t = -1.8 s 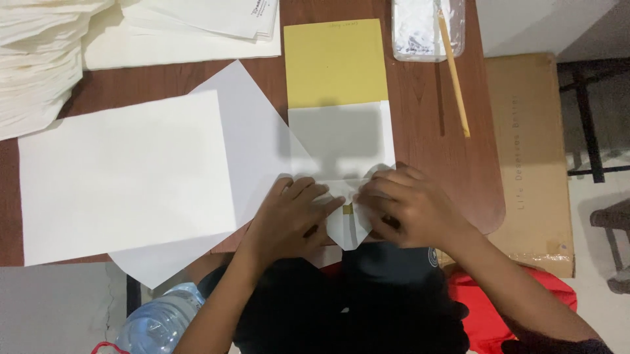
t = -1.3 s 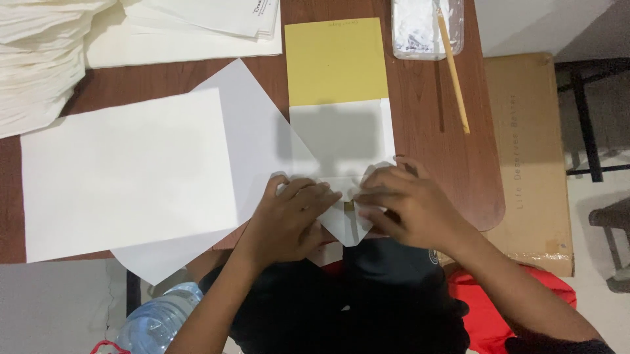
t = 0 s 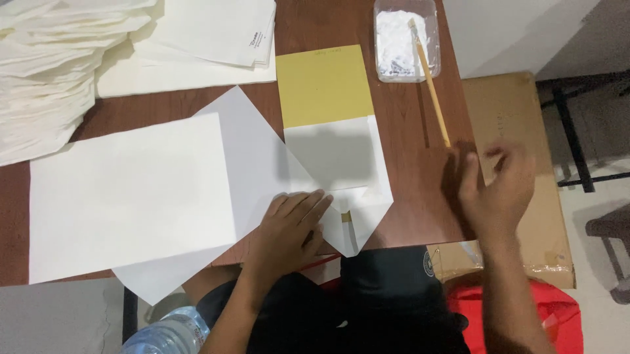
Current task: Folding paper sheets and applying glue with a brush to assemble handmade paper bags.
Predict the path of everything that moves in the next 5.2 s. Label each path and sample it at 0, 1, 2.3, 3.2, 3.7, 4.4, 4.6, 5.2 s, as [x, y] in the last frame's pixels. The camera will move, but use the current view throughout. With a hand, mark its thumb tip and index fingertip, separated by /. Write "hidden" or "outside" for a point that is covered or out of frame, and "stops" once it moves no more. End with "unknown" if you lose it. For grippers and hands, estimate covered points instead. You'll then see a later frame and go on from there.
wooden glue brush: [431, 86] [492, 42] [481, 55] [445, 240] [451, 263] [448, 268] [452, 262] [440, 261]
left hand: [316, 223]/[328, 199] [302, 223]/[317, 202] [302, 226]/[312, 200] [302, 213]/[309, 192] stops
right hand: [471, 153]/[484, 152] [483, 33]/[479, 41] [509, 50]/[496, 62] [471, 247]/[466, 238] [460, 271]/[452, 255] [431, 263]/[422, 256] [452, 257]/[448, 256] [423, 258]/[417, 256]

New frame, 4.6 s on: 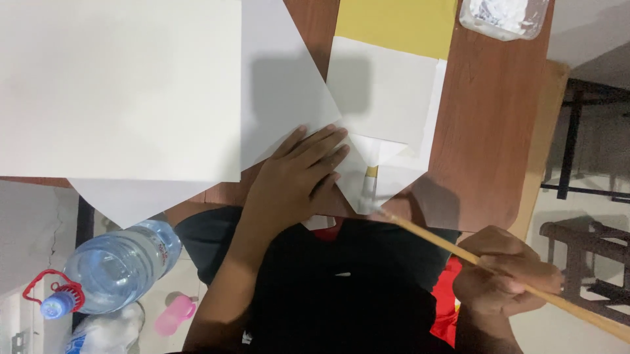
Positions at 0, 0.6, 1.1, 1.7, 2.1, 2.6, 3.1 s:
wooden glue brush: [497, 270] [490, 269] [627, 74] outside outside [528, 192] [508, 280]
right hand: [507, 270]/[490, 261] [480, 266]/[455, 253] outside outside outside [602, 190]/[570, 202] [512, 277]/[492, 261]

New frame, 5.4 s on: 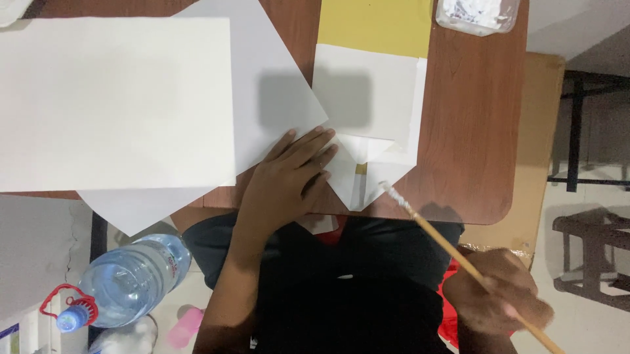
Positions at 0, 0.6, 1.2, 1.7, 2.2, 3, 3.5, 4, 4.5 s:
wooden glue brush: [472, 270] [515, 215] [487, 278] [597, 160] [504, 31] [504, 37] stops
white paper bag: [366, 121] [366, 121] [366, 121] [366, 121] [366, 121] [366, 121] [374, 132] [374, 136] [379, 133]
left hand: [323, 170]/[335, 147] [327, 171]/[336, 149] [326, 172]/[337, 149] [326, 176]/[341, 150] [328, 172]/[341, 151] [329, 172]/[338, 150] [322, 184]/[354, 159] [344, 195]/[355, 169] [365, 205]/[361, 194]
right hand: [517, 306]/[497, 284] [555, 211]/[534, 220] [492, 277]/[481, 275] [620, 163]/[604, 168] [501, 45]/[504, 47] [367, 224]/[364, 221] [376, 213]/[375, 217] [383, 209]/[381, 208] [400, 219]/[398, 209]

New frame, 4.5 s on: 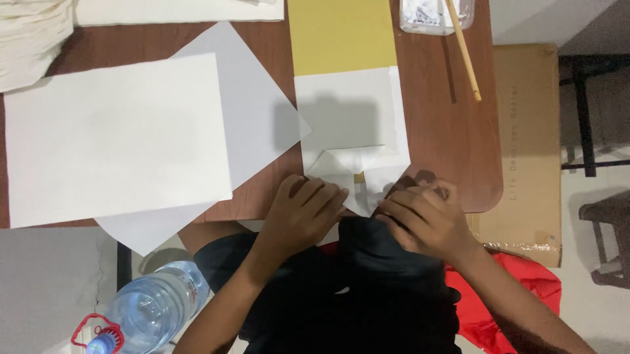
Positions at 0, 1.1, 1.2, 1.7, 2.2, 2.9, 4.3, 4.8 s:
white paper bag: [352, 136] [355, 133] [355, 133] [354, 130] [356, 131] [356, 130] [359, 143] [373, 186]
yellow cardboard template: [343, 32] [343, 32] [343, 32] [343, 32] [343, 32] [343, 32] [343, 32] [351, 81]
left hand: [348, 204]/[343, 195] [360, 196]/[354, 194] [361, 200]/[356, 195] [358, 195]/[352, 185] [352, 180]/[347, 179] [351, 177]/[343, 175] [357, 222]/[353, 206] [360, 266]/[367, 257]
right hand: [380, 213]/[378, 204] [379, 198]/[375, 196] [380, 197]/[376, 194] [379, 188]/[379, 185] [376, 177]/[381, 175] [374, 172]/[384, 173] [383, 218]/[384, 206] [387, 232]/[370, 244]

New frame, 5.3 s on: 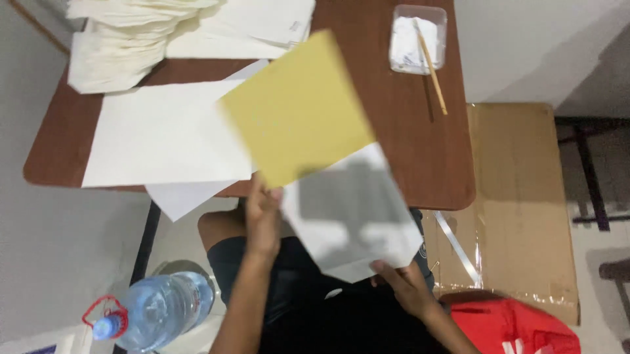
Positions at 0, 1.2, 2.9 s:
white paper bag: [351, 213] [250, 280] [207, 49]
yellow cardboard template: [298, 110] [84, 267] [72, 290]
left hand: [278, 191]/[266, 168] [77, 309]/[85, 275] [74, 314]/[88, 307]
right hand: [374, 262]/[374, 278] [317, 293]/[320, 272] [201, 39]/[208, 38]

